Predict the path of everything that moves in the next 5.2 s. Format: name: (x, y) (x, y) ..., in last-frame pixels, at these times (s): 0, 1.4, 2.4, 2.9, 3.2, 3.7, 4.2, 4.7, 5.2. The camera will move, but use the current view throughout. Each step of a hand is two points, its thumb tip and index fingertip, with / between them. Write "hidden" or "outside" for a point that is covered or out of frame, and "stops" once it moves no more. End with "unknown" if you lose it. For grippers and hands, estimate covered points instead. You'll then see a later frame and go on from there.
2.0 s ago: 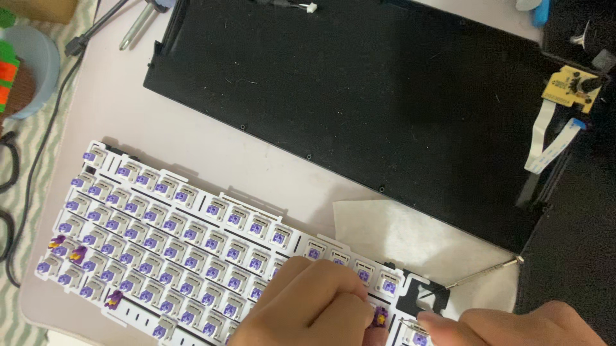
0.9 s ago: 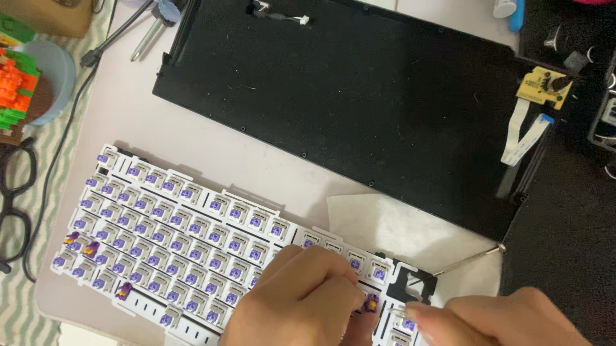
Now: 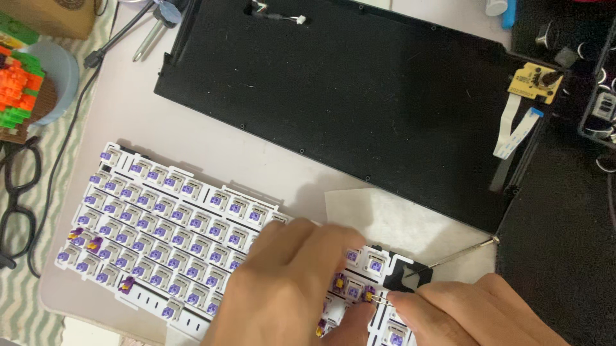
gold tweezers: (382, 300) (391, 300) (397, 300) (401, 293) (403, 291) (405, 294) (409, 286) (410, 290) (414, 290)
purple and yellow keyboard stabilizer: (369, 295) (369, 295) (372, 297) (382, 289) (384, 287) (381, 292) (390, 286) stops
left hand: (354, 302)/(362, 243) (373, 306)/(304, 279) (370, 312)/(323, 294) (377, 300)/(316, 274) (375, 305)/(312, 270) (376, 296)/(319, 269) (373, 297)/(321, 270) (374, 302)/(317, 269) (379, 302)/(325, 279)
right hand: (411, 326)/(391, 292) (412, 312)/(391, 293) (430, 306)/(400, 300) (399, 312)/(409, 300) (440, 319)/(408, 303) (433, 303)/(416, 296) (434, 309)/(414, 293) (439, 306)/(420, 291) (439, 303)/(414, 292)

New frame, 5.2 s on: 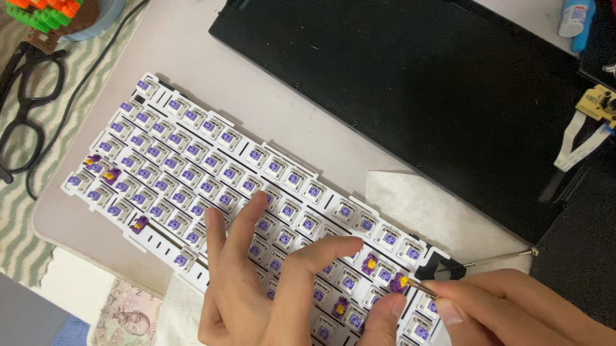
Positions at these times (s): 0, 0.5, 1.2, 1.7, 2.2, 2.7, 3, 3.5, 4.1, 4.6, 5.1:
gold tweezers: (424, 288) (427, 286) (426, 296) (425, 296) (421, 297) (424, 300) (433, 302) (437, 302) (439, 303) (434, 309) outside
purple and yellow keyboard stabilizer: (400, 283) (403, 281) (401, 288) (398, 286) (396, 289) (397, 291) (406, 297) (409, 298) (411, 299) (408, 305) (404, 309)
purple and yellow keyboard stabilizer: (371, 264) (371, 264) (368, 272) (365, 277) (366, 271) hidden hidden hidden hidden hidden hidden
left hand: (407, 286)/(356, 251) (417, 294)/(358, 252) (369, 264)/(369, 268) (355, 294)/(361, 286) (350, 279)/(349, 275) (335, 242)/(326, 265) (337, 242)/(333, 264) (301, 249)/(324, 270) (331, 234)/(338, 262) (336, 228)/(335, 247) (338, 247)/(345, 256)
right hand: (450, 305)/(424, 291) (448, 298)/(430, 280) (451, 294)/(424, 285) (445, 296)/(419, 289) (444, 297)/(419, 287) (448, 297)/(422, 288) (456, 304)/(429, 293) (462, 306)/(433, 291) (468, 302)/(433, 296) (455, 305)/(426, 311) (470, 314)/(451, 309)

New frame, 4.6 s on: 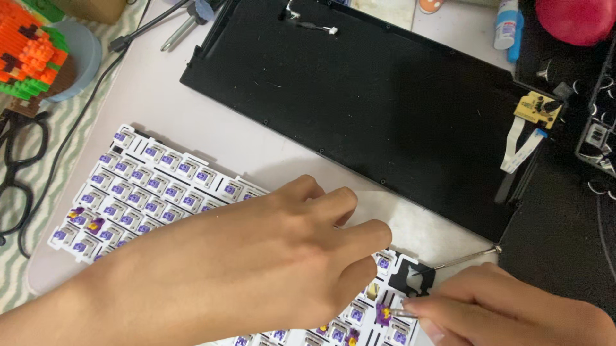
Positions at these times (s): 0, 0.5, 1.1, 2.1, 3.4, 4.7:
gold tweezers: (405, 313) (444, 341) outside stops
small silver screwdriver: (465, 259) (465, 259) (443, 267) (457, 289) (404, 255) (400, 254)
left hand: (311, 247)/(311, 266) (314, 265)/(321, 273) (306, 261)/(309, 265) (291, 262)/(306, 279) (291, 247)/(310, 268) (331, 277)/(300, 278)
right hand: (429, 307)/(404, 317) (453, 314)/(437, 311) (461, 277)/(461, 269) (446, 288)/(423, 277) (394, 247)/(431, 295) (387, 247)/(478, 284)

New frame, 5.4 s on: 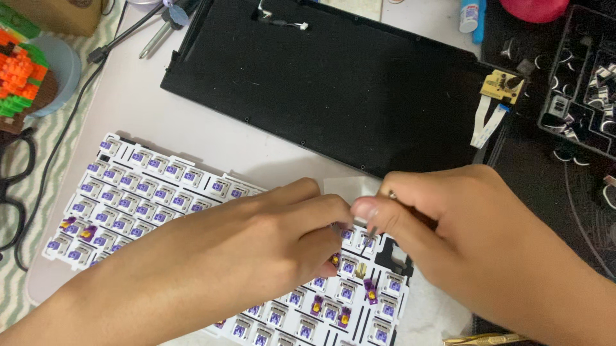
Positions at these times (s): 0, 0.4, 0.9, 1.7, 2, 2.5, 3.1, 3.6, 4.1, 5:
small silver screwdriver: (379, 219) (400, 244) (433, 269) (390, 262) (369, 259) (423, 218) (415, 254) (408, 238) (379, 218) (370, 220)
purple and yellow keyboard stabilizer: (334, 259) (336, 260) (336, 260) (336, 260) (325, 248) (331, 256) (333, 252) stops
left hand: (312, 269)/(303, 259) (324, 268)/(316, 263) (340, 258)/(319, 246) (329, 249)/(319, 235) (347, 239)/(332, 245) (330, 254)/(329, 243) (331, 260)/(330, 242) (331, 260)/(325, 242) (335, 261)/(331, 238) (331, 264)/(330, 236)
right hand: (362, 205)/(430, 240) (396, 240)/(387, 248) (404, 272)/(377, 261) (410, 307)/(396, 305) (355, 262)/(368, 278) (354, 245)/(367, 252) (373, 260)/(384, 258) (375, 243)/(381, 259) (355, 212)/(412, 266) (339, 209)/(429, 238)

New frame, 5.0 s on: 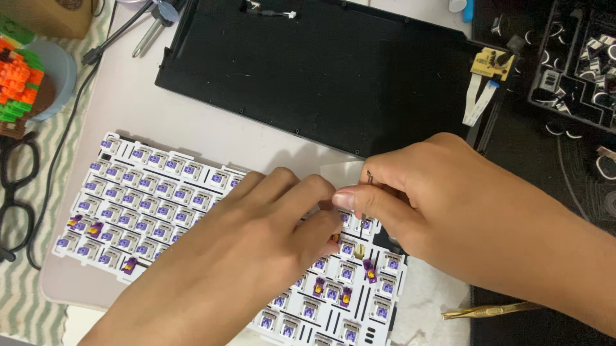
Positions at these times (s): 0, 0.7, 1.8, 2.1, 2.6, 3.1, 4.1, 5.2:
small silver screwdriver: (366, 204) (376, 197) (496, 232) (494, 245) (462, 251) (351, 253) (348, 266) (499, 223)
left hand: (329, 248)/(328, 222) (329, 247)/(335, 239) (332, 233)/(339, 227) (335, 235)/(336, 227) (338, 236)/(334, 229) (334, 235)/(335, 226) (329, 250)/(334, 238) (327, 257)/(337, 245)
right hand: (336, 195)/(424, 218) (349, 201)/(429, 232) (491, 221)/(462, 236) (485, 253)/(468, 238) (472, 268)/(456, 247) (368, 258)/(364, 263) (360, 266)/(350, 269) (510, 232)/(507, 217)

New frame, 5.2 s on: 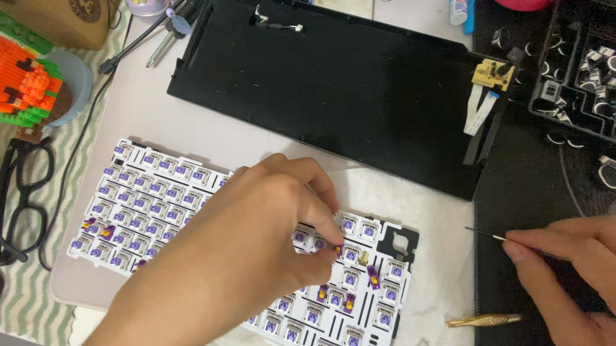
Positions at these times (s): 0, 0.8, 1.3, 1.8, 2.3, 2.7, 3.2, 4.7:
gold tweezers: (485, 320) (485, 320) (457, 279) (402, 259) (373, 254) (367, 256) (381, 258) (387, 252)
small silver screwdriver: (502, 238) (488, 237) (494, 219) stops
left hand: (330, 270)/(340, 258) (281, 268)/(285, 262) (313, 288)/(313, 266) (322, 266)/(328, 251) (324, 263)/(330, 246) (326, 254)/(338, 246) (327, 258)/(336, 245) (325, 262)/(336, 247)
right hand: (514, 247)/(511, 232) (501, 260)/(492, 228) (484, 301)/(472, 269) (388, 263)/(376, 252) (384, 258)/(377, 254) (383, 261)/(376, 267) (389, 260)/(382, 262) (389, 258)/(384, 251)

